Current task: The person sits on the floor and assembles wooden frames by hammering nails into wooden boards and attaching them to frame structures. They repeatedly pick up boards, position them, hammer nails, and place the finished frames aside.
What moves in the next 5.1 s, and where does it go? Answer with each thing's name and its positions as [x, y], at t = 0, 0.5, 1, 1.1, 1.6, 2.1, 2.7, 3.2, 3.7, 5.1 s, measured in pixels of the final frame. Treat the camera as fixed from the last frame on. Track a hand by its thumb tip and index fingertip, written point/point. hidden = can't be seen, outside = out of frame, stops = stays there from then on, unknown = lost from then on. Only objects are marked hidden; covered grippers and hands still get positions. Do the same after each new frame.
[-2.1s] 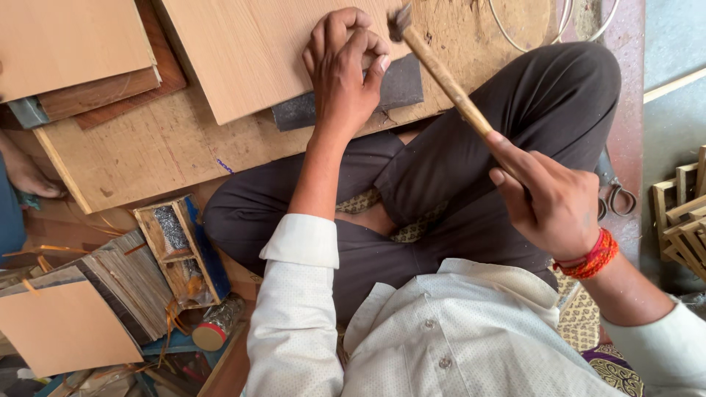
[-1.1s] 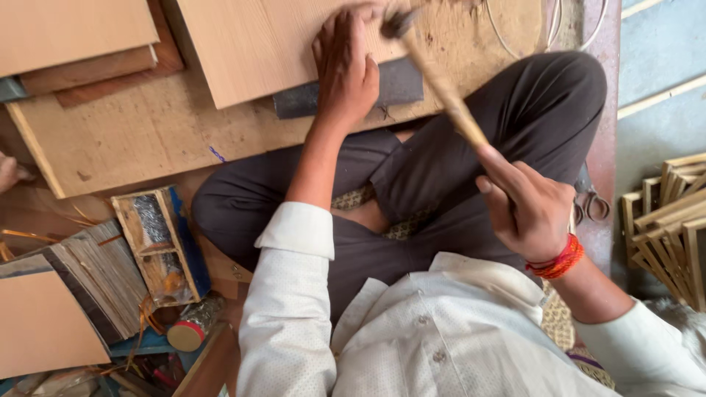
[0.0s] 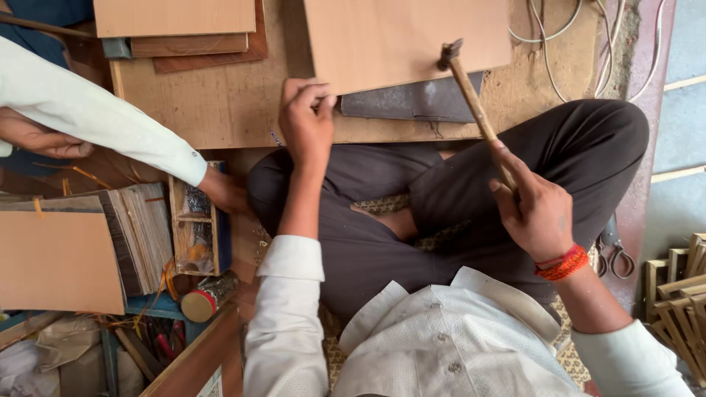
wooden-handled hammer: [477, 110] [421, 109] [424, 109] [424, 109] [426, 113] [426, 113] [422, 117] [408, 117] [416, 104] [409, 113]
light laminated wooden board: [406, 33] [420, 34] [416, 43] [416, 43] [416, 43] [416, 43] [426, 61] [426, 54] [422, 56] [421, 59]
left hand: [330, 97]/[325, 88] [340, 91]/[340, 81] [207, 199]/[208, 190] [209, 205]/[209, 196] [208, 201]/[205, 199] [211, 153]/[207, 149] [362, 83]/[355, 80] [362, 87]/[352, 82] [349, 95]/[344, 60] [347, 93]/[344, 62]
right hand: [493, 185]/[497, 144] [449, 179]/[444, 137] [450, 177]/[447, 140] [451, 178]/[448, 140] [450, 179]/[447, 140] [450, 180]/[446, 141] [454, 182]/[448, 147] [449, 182]/[439, 144] [464, 176]/[452, 139] [456, 164]/[439, 127]

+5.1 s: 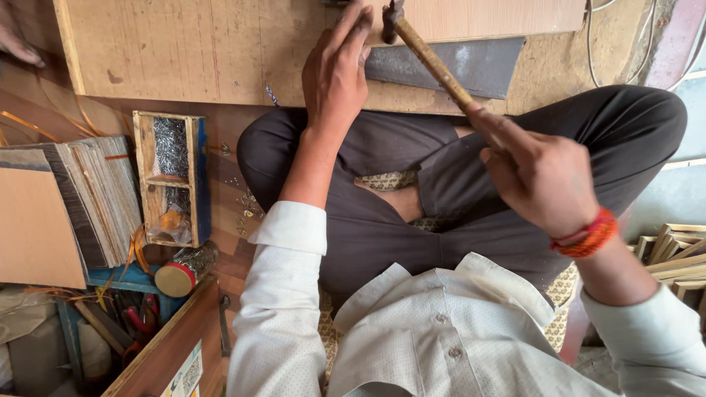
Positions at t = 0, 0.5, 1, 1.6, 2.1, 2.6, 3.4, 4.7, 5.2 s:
wooden-handled hammer: [447, 82] [449, 109] [426, 121] [431, 116] [426, 92] [442, 76] [416, 94] [631, 103] [550, 107]
light laminated wooden board: [474, 17] [469, 13] [449, 22] [460, 17] [469, 21] [472, 26] [472, 19] [452, 24] [449, 24]
left hand: [362, 48]/[366, 8] [357, 20]/[350, 3] [343, 21]/[336, 4] [354, 26]/[349, 13] [368, 24]/[355, 45] [365, 26]/[355, 44] [365, 26]/[357, 41] [178, 116]/[172, 115] [455, 39]/[450, 34]
right hand: [491, 147]/[483, 103] [500, 164]/[483, 133] [512, 136]/[473, 135] [520, 146]/[483, 127] [496, 152]/[484, 116] [496, 147]/[497, 118] [475, 158]/[472, 128] [605, 168]/[636, 140] [540, 184]/[562, 155]

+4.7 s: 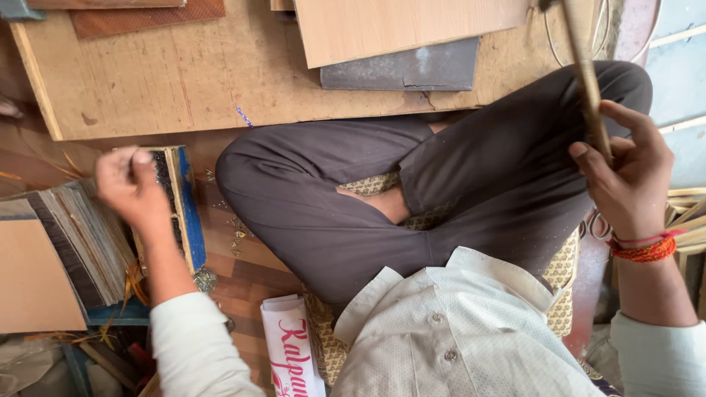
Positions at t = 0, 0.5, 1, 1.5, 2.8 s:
wooden-handled hammer: [585, 77] [506, 92] [505, 89] [470, 91] [509, 358]
light laminated wooden board: [406, 22] [403, 22] [388, 24] [397, 17] outside
left hand: [150, 150]/[143, 150] [409, 36]/[403, 32] [394, 43]/[392, 24] [381, 41]/outside outside
right hand: [579, 144]/[605, 112] [515, 169]/[531, 137] [507, 174]/[524, 140] [499, 165]/[500, 130] outside

